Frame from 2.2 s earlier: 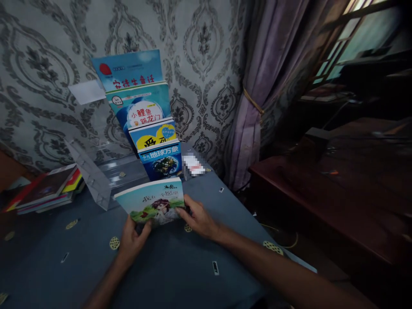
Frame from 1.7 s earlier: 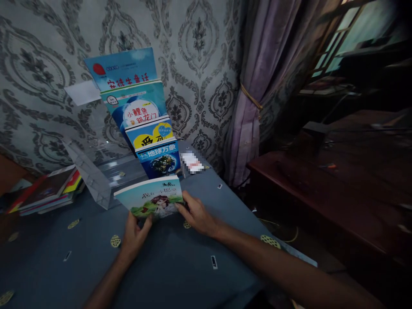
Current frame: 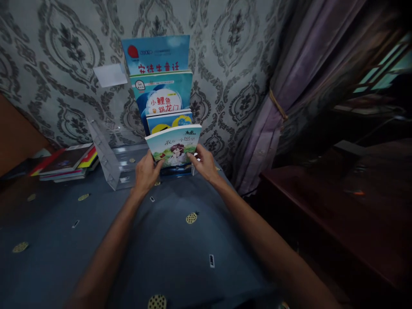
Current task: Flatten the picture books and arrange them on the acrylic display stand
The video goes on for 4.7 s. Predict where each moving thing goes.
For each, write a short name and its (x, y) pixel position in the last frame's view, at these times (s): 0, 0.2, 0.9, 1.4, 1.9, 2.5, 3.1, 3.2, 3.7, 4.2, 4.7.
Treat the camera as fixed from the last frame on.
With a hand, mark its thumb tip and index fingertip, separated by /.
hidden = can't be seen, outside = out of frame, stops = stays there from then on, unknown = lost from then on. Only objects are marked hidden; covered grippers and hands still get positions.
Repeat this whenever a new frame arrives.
light teal picture book with a girl on the cover: (174, 148) (176, 151) (176, 161) (175, 160) stops
left hand: (162, 160)/(157, 154) (163, 160)/(159, 156) (164, 165)/(155, 152) (163, 164)/(157, 154) (160, 165)/(154, 152) (160, 165)/(154, 152) (157, 167)/(153, 150) stops
right hand: (188, 153)/(186, 150) (187, 154)/(189, 156) (192, 163)/(191, 163) (192, 161)/(189, 153) stops

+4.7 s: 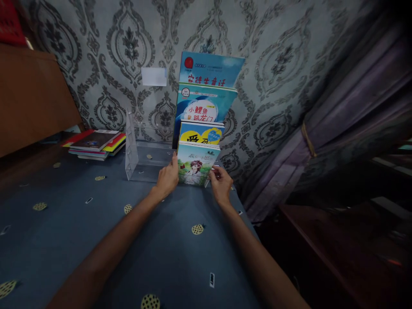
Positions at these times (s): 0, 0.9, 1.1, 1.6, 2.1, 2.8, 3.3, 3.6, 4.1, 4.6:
glossy blue book with gold title and dark brown back: (95, 141) (95, 141) (95, 141) (95, 141) (95, 141) (95, 141) (95, 141) (96, 140) (94, 144) (94, 152)
left hand: (174, 170)/(175, 153) (176, 168)/(175, 155) (175, 168)/(175, 155) (176, 168)/(175, 154) (176, 169)/(176, 154) (137, 147)/(140, 146) (105, 151)/(100, 139) (97, 150)/(99, 146) (100, 158)/(100, 153) (94, 173)/(96, 156)
right hand: (210, 171)/(209, 167) (211, 171)/(209, 167) (211, 171)/(209, 167) (214, 172)/(214, 167) (198, 181)/(205, 192) (188, 187)/(196, 197) stops

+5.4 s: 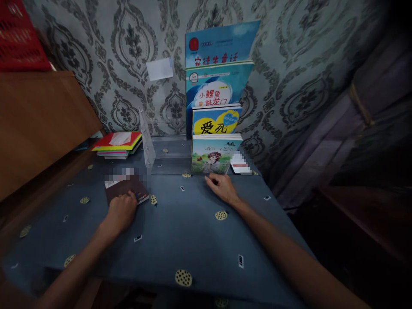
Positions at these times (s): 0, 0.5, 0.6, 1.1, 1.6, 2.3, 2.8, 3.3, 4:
glossy blue book with gold title and dark brown back: (126, 190) (160, 207) (160, 207) (184, 216) (182, 209) (180, 214) (185, 216) (184, 217) (187, 219)
left hand: (128, 202)/(133, 194) (159, 200)/(159, 193) (144, 195)/(144, 189) (160, 202)/(160, 197) (155, 193)/(164, 191) (158, 194)/(163, 187) (160, 198)/(165, 190) (164, 202)/(168, 193) (172, 239)/(178, 216)
right hand: (205, 177)/(215, 185) (203, 180)/(212, 188) (200, 183)/(208, 192) (189, 194)/(188, 195) (149, 230)/(147, 221) (153, 221)/(153, 205) (161, 218)/(157, 200) (182, 211)/(178, 196) (191, 213)/(186, 199)

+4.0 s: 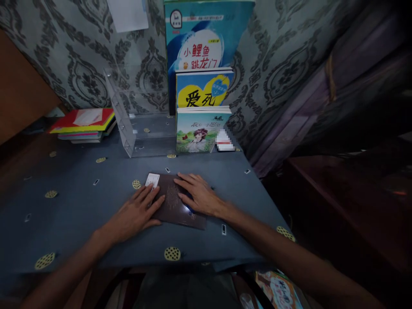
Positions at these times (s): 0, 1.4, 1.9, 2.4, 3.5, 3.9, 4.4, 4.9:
glossy blue book with gold title and dark brown back: (174, 200) (173, 189) (179, 193) stops
left hand: (160, 220)/(164, 198) (152, 183)/(154, 183) (160, 194)/(160, 189) (166, 179)/(166, 173) (177, 183)/(181, 175) (187, 208)/(203, 209) (187, 210)/(204, 213) (184, 188)/(193, 185)
right hand: (178, 193)/(172, 181) (195, 169)/(189, 165) (190, 167)/(186, 164) (191, 170)/(187, 164) (187, 174)/(181, 164) (189, 173)/(181, 165) (189, 177)/(181, 169) (192, 182)/(184, 174)

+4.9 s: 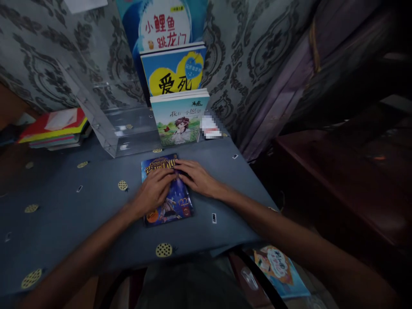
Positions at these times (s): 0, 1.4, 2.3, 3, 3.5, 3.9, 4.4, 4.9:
glossy blue book with gold title and dark brown back: (165, 190) (165, 189) (165, 188) (165, 188) (154, 188) (149, 188) (149, 188) (149, 191)
left hand: (169, 183)/(179, 178) (170, 168)/(176, 162) (170, 168)/(176, 162) (170, 168)/(176, 162) (164, 170)/(172, 165) (161, 168)/(169, 164) (161, 168)/(167, 163) (158, 166)/(164, 161)
right hand: (178, 175)/(170, 169) (179, 169)/(173, 161) (190, 206)/(180, 192) (194, 216)/(183, 205) (175, 221)/(168, 214) (169, 186)/(165, 187) (171, 166)/(165, 164) (157, 201)/(156, 196)

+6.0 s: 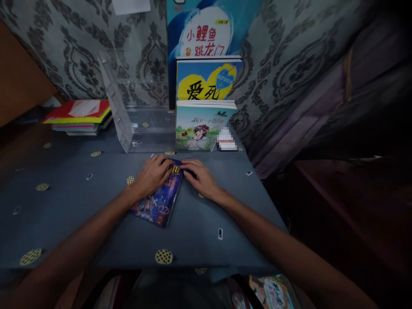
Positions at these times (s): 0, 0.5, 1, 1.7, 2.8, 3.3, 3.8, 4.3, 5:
glossy blue book with gold title and dark brown back: (158, 191) (154, 190) (153, 189) (151, 190) (153, 189) (153, 188) (147, 188) stops
left hand: (173, 170)/(175, 166) (178, 186)/(179, 172) (175, 188)/(178, 176) (178, 183)/(178, 175) (180, 180)/(179, 175) (171, 193)/(176, 177) (151, 227)/(161, 198) (153, 221)/(160, 200) (152, 221)/(161, 201)
right hand: (183, 173)/(177, 169) (186, 170)/(180, 165) (170, 156)/(161, 154) (194, 167)/(187, 165) (197, 165)/(189, 162) (190, 176)/(182, 168) (175, 176)/(169, 166) (164, 203)/(152, 200) (165, 208)/(152, 209)

